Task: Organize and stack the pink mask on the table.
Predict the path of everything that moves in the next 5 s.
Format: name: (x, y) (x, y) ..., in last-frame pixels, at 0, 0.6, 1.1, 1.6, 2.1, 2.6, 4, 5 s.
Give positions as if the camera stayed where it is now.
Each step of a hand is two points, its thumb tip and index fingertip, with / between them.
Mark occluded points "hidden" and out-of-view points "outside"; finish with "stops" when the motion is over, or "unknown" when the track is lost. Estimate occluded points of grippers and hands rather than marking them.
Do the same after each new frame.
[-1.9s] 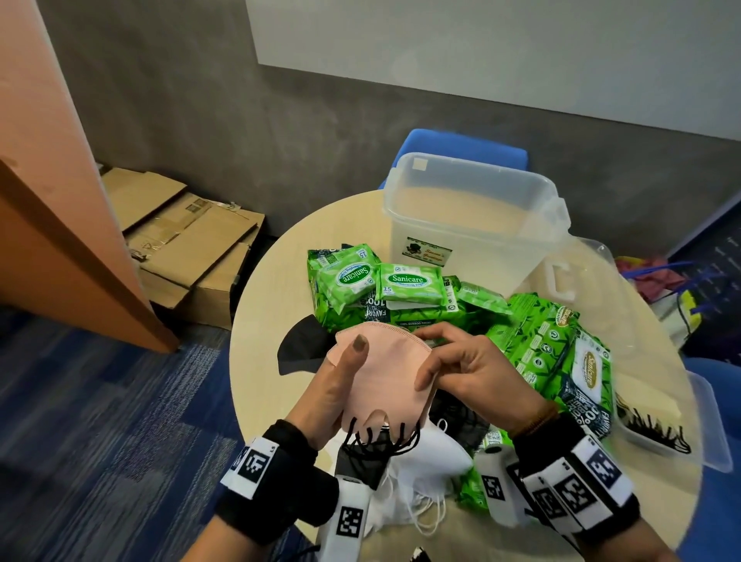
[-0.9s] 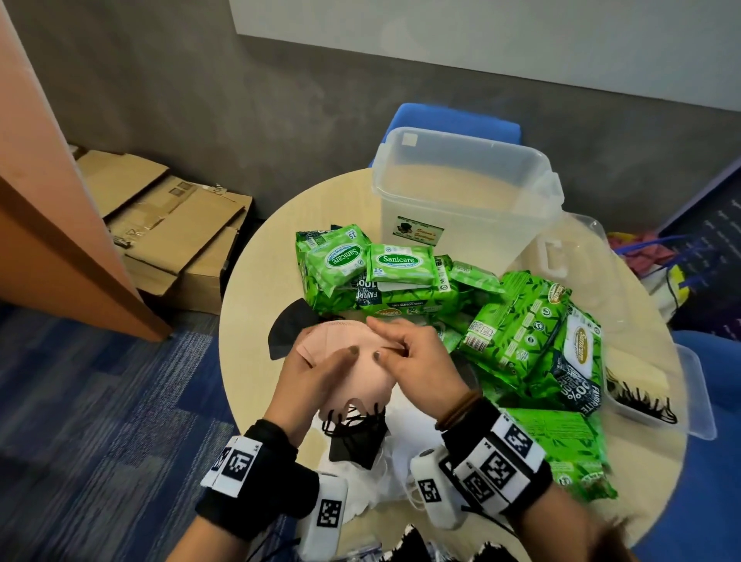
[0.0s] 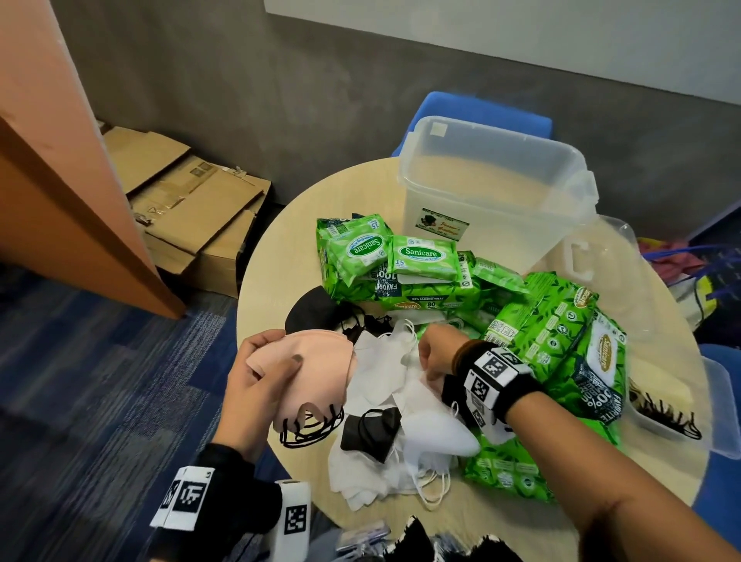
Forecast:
stack of pink masks: (309, 377) (314, 372) (314, 379) (312, 384) (323, 384) (334, 380) (369, 338) (333, 382)
pink mask: hidden hidden (453, 397) (453, 397) (448, 384) (465, 357) (386, 314) hidden
pile of white masks: (399, 406) (408, 399) (413, 414) stops
left hand: (297, 360)/(288, 336) (309, 357)/(294, 334) (309, 361)/(294, 340) (302, 368)/(293, 344) (314, 371)/(304, 348) (323, 365)/(316, 339) (379, 322)/(375, 318) (300, 340)/(307, 332)
right hand: (428, 373)/(425, 367) (439, 307)/(438, 301) (445, 341)/(447, 341) (463, 335)/(465, 341) (453, 389)/(477, 400) (486, 360)/(497, 356) (363, 330)/(385, 333) (358, 375)/(339, 336)

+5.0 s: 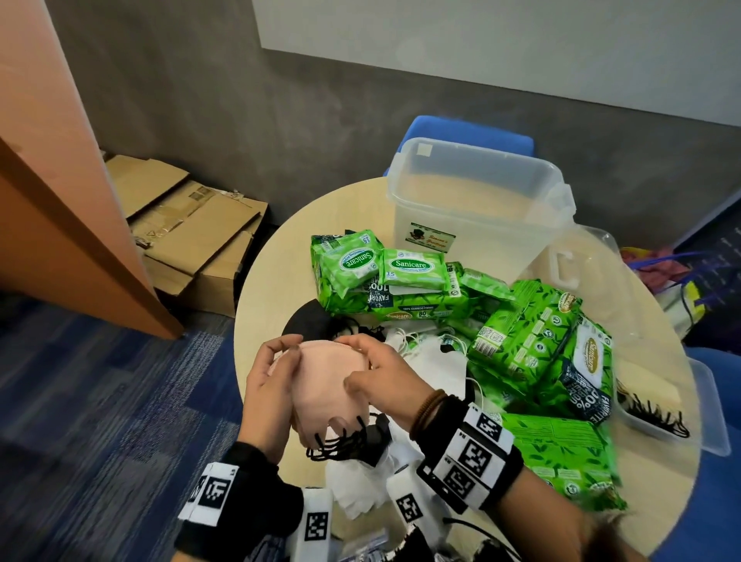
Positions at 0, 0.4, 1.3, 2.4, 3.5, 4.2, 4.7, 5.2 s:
stack of pink masks: (328, 388) (335, 369) (255, 375) (270, 373) (313, 433) (246, 405) (255, 404) (270, 401)
pile of white masks: (399, 440) (399, 440) (388, 407) (389, 422) (424, 406) (424, 373) (425, 404) (400, 416)
left hand: (295, 349)/(302, 340) (334, 363)/(310, 339) (248, 370)/(228, 349) (264, 369)/(243, 347) (310, 421)/(300, 404) (238, 396)/(225, 380) (226, 393)/(215, 375) (300, 383)/(295, 370)
right hand: (351, 381)/(332, 344) (362, 353)/(353, 312) (435, 331)/(427, 331) (417, 370)/(416, 357) (465, 377)/(473, 333) (366, 414)/(350, 402) (443, 364)/(437, 342) (390, 371)/(392, 342)

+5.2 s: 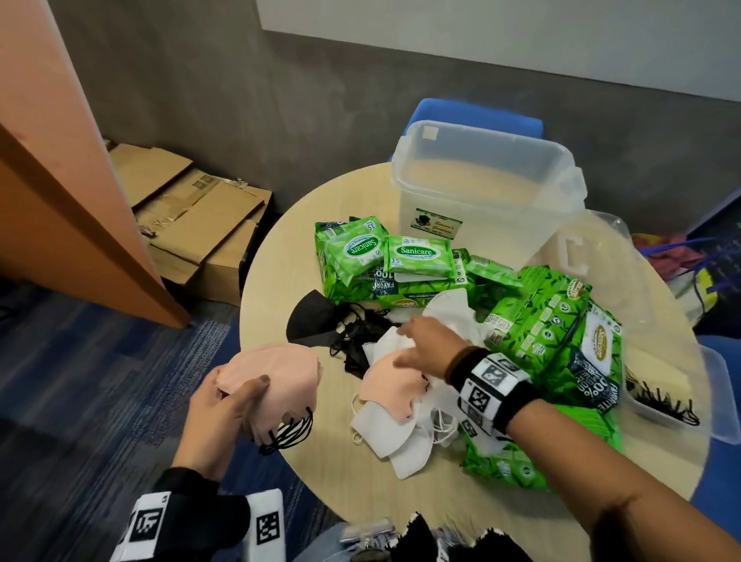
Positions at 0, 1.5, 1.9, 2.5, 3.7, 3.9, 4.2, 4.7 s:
stack of pink masks: (276, 387) (334, 368) (325, 366) (266, 373) (261, 388) (269, 384) (278, 384) (269, 388)
pink mask: (393, 385) (344, 367) hidden hidden hidden hidden hidden hidden
pink mask: hidden hidden hidden hidden (380, 340) (373, 362) (385, 383) (384, 373)
pile of white masks: (426, 406) (426, 406) (426, 406) (402, 396) (408, 405) stops
black mask: (365, 333) hidden hidden (360, 329) (344, 329) (326, 349) (431, 341) (431, 341)
black mask: hidden hidden hidden hidden hidden (393, 324) (411, 337) (411, 337)
left hand: (306, 370)/(301, 357) (275, 321)/(322, 327) (320, 361)/(302, 339) (257, 365)/(239, 353) (252, 380)/(235, 366) (259, 377)/(243, 364) (268, 375)/(251, 362) (255, 381)/(241, 370)
right hand: (395, 358)/(397, 329) (363, 347)/(366, 335) (344, 348)/(343, 319) (380, 349)/(391, 342) (381, 330)/(390, 334) (405, 308)/(411, 319) (442, 332)/(444, 319) (388, 376)/(405, 376)

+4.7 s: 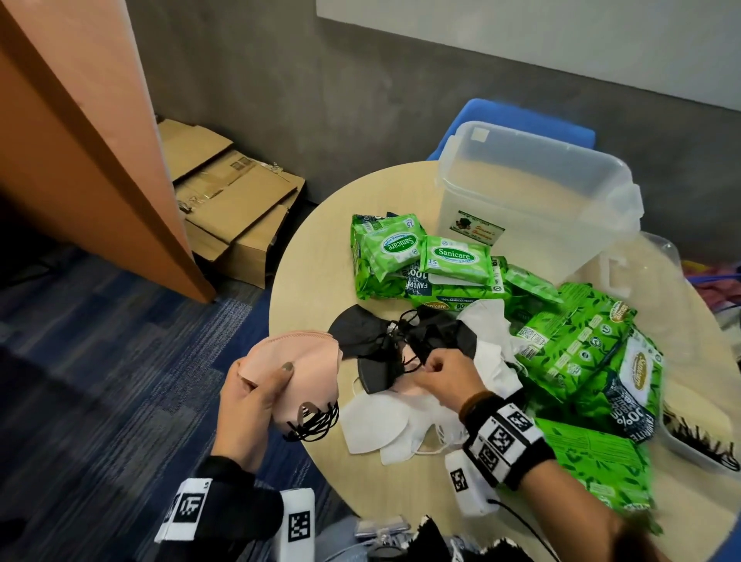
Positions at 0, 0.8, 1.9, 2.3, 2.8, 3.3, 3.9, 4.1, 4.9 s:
stack of pink masks: (298, 374) (404, 351) (431, 353) (437, 330) (377, 336) (373, 349) (343, 341) (337, 346) (394, 396)
pink mask: (410, 373) (541, 362) (436, 353) hidden hidden hidden hidden hidden hidden
pile of white masks: (423, 415) (423, 415) (423, 415) (423, 415) (450, 400) (476, 361) (442, 382) (442, 388) (437, 400)
black mask: hidden hidden hidden hidden (514, 394) (488, 402) (454, 412) (497, 416) (498, 425)
left hand: (286, 366)/(272, 353) (377, 328)/(382, 319) (406, 292)/(431, 317) (437, 311)/(422, 290) (386, 330)/(382, 310) (381, 347)/(390, 340) (350, 338)/(354, 321) (344, 342)/(348, 323) (405, 394)/(401, 381)
right hand: (413, 377)/(432, 379) (557, 319)/(552, 321) (481, 359)/(456, 359) (455, 331)/(449, 276) (490, 391)/(520, 398) (438, 373)/(436, 353) (448, 405)/(439, 400) (513, 419)/(516, 393) (454, 355)/(468, 335)

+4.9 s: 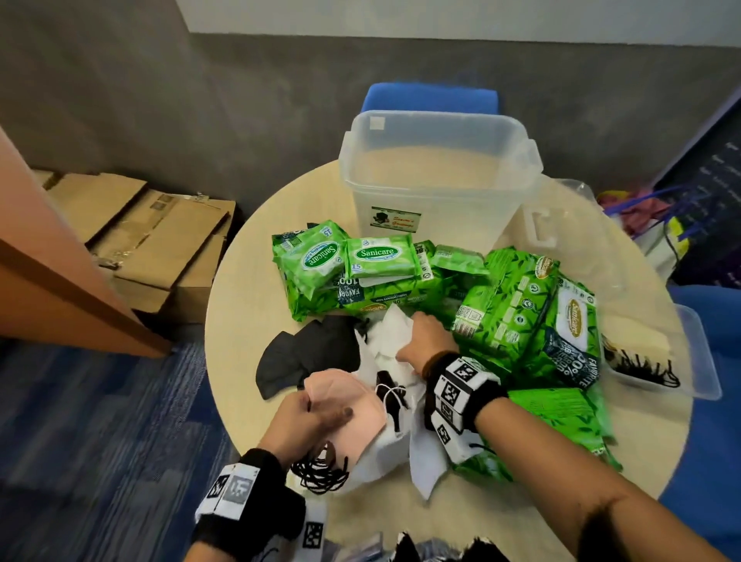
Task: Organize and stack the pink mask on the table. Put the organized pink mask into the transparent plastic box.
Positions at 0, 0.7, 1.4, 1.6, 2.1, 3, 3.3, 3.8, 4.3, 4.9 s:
stack of pink masks: (344, 417) (319, 413) (357, 343) (400, 351) (578, 356) (620, 343) (619, 335) (627, 327) (631, 332) (638, 341)
left hand: (353, 413)/(350, 399) (325, 404)/(320, 397) (360, 327)/(376, 322) (398, 328)/(409, 323) (616, 332)/(613, 320) (627, 344)/(608, 316) (634, 337)/(618, 307) (654, 331)/(632, 326) (427, 346)/(430, 344) (329, 342)/(295, 341)
right hand: (402, 353)/(413, 328) (445, 374)/(448, 381) (397, 358)/(385, 284) (441, 354)/(437, 274) (653, 374)/(654, 308) (681, 335)/(655, 317) (669, 335)/(649, 320) (629, 343)/(630, 338) unknown

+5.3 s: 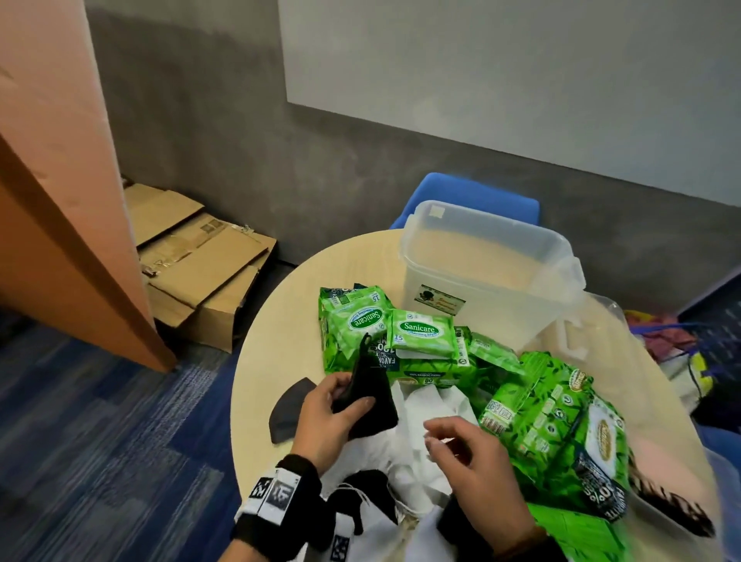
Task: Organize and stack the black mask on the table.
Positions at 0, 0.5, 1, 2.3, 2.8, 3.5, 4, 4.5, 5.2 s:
black mask: (369, 396) (427, 428) (430, 417) (446, 393) (434, 407) (445, 385) (421, 377) (432, 431) (430, 389)
black mask: hidden (453, 431) (463, 414) (474, 441) (499, 422) (459, 449) (553, 447) (547, 475) (474, 463)
left hand: (372, 402)/(361, 386) (393, 419)/(415, 402) (424, 405)/(411, 402) (438, 398)/(446, 409) (417, 374)/(429, 393) (439, 392)/(442, 413) (399, 397)/(383, 324) (389, 409)/(426, 416) (421, 412)/(413, 370)
right hand: (429, 442)/(422, 434) (437, 421)/(436, 384) (505, 384)/(529, 358) (474, 360)/(468, 366) (524, 357)/(509, 364) (463, 393)/(468, 379) (612, 421)/(580, 374) (586, 434)/(551, 402) (475, 409)/(477, 395)

